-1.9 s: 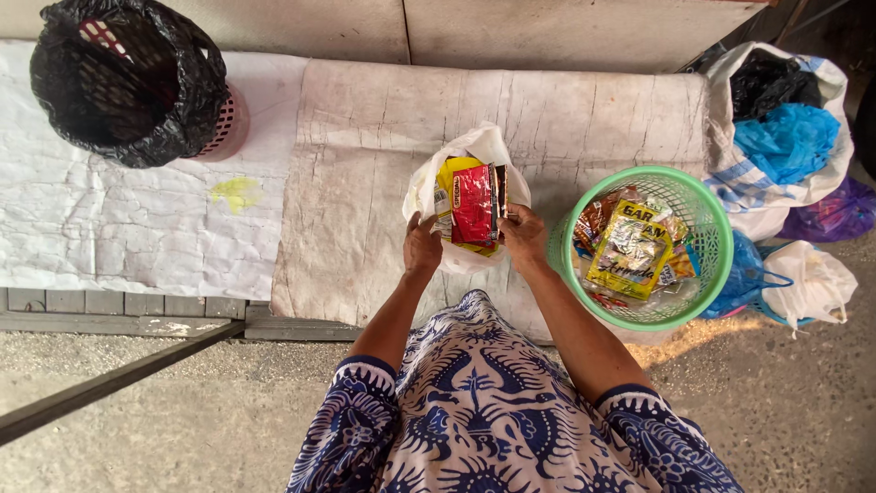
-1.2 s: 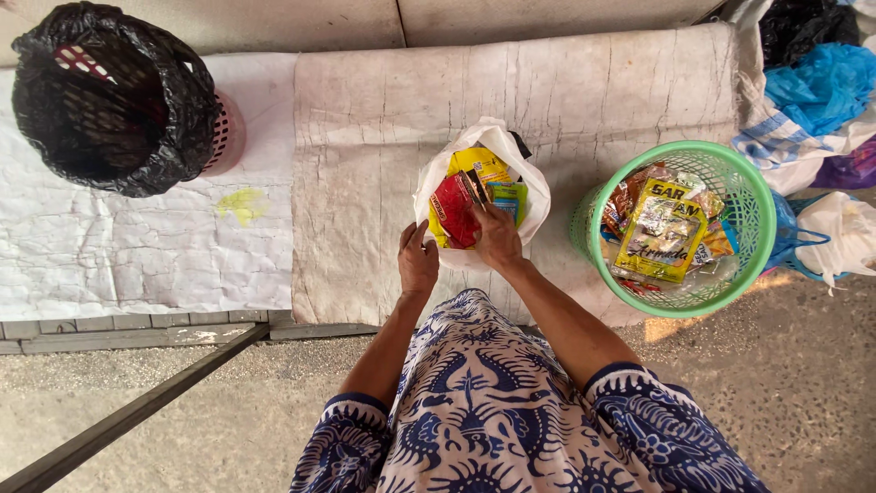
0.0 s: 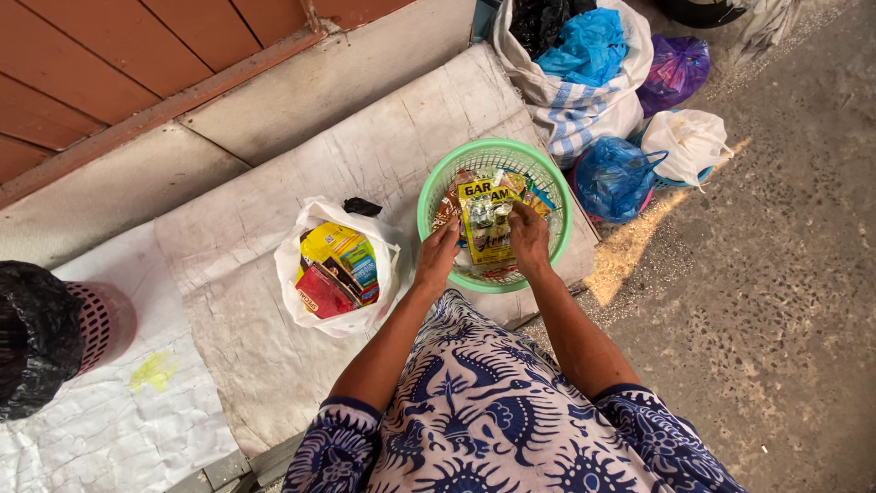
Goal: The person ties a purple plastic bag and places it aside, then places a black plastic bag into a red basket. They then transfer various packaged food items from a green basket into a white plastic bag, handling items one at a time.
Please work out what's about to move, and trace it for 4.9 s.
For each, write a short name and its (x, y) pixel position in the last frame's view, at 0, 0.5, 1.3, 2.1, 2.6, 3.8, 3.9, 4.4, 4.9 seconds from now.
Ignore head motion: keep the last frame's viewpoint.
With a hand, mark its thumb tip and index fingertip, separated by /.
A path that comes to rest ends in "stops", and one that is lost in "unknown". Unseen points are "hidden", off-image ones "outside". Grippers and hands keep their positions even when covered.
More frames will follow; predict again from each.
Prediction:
yellow Garam salt packet: (487, 220) (486, 224) (490, 217) (410, 236) (364, 275) (369, 269) (369, 271) (378, 272) (360, 263)
left hand: (454, 226)/(454, 215) (463, 225)/(464, 225) (465, 228)/(456, 212) (374, 254)/(370, 243) (338, 303)/(333, 293) (371, 295)/(362, 263) (369, 295)/(361, 263) (380, 293)/(377, 269) (372, 267)/(364, 251)
right hand: (513, 215)/(516, 203) (527, 214)/(528, 201) (523, 215)/(521, 204) (434, 233)/(432, 224) (385, 261)/(385, 252) (389, 275)/(391, 261) (392, 277)/(394, 262) (390, 276)/(391, 261) (419, 252)/(416, 240)

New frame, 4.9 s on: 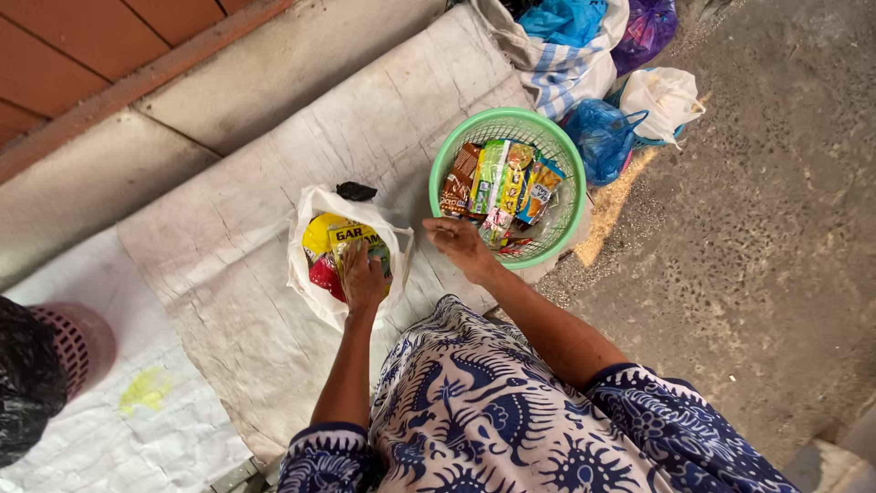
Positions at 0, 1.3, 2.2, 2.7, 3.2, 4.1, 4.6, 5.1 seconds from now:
green and yellow noodle packet: (501, 178) (500, 169) (480, 170) (392, 233) (345, 254) (313, 267) (325, 247) (322, 250)
left hand: (377, 255)/(365, 239) (481, 188)/(465, 178) (441, 199)/(425, 185) (337, 288)/(325, 277) (322, 311)/(318, 293) (344, 295)/(340, 279) (358, 281)/(337, 253) (354, 281)/(331, 249)
right hand: (431, 236)/(425, 223) (535, 184)/(538, 174) (514, 190)/(512, 184) (428, 236)/(423, 230) (372, 253)/(369, 245) (385, 267)/(380, 250) (394, 260)/(391, 230) (399, 257)/(399, 228)

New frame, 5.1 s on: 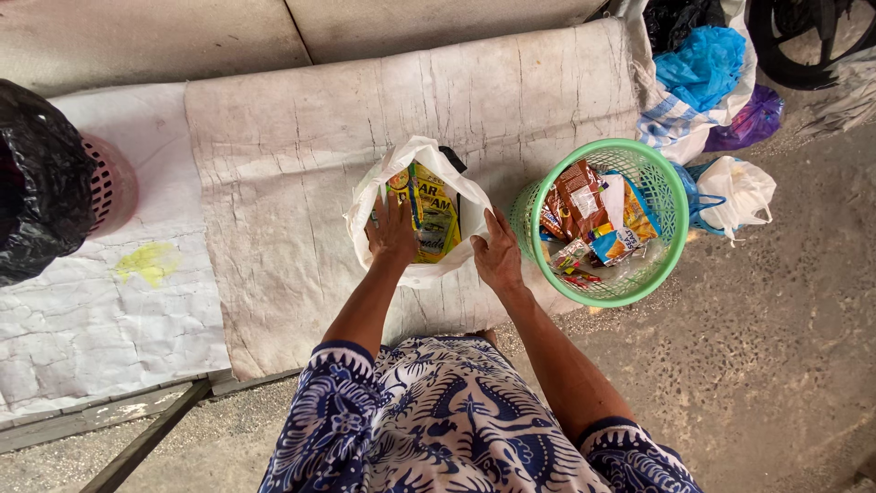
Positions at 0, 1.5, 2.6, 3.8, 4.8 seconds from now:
brown snack packet: (575, 200) (575, 200) (597, 204) (421, 217) (427, 232)
left hand: (413, 239)/(404, 199) (522, 217)/(513, 195) (584, 211)/(559, 198) (399, 239)/(385, 227) (447, 266)/(441, 246)
right hand: (475, 238)/(489, 210) (602, 230)/(602, 217) (619, 217)/(616, 213) (507, 236)/(503, 218) (496, 240)/(496, 224)

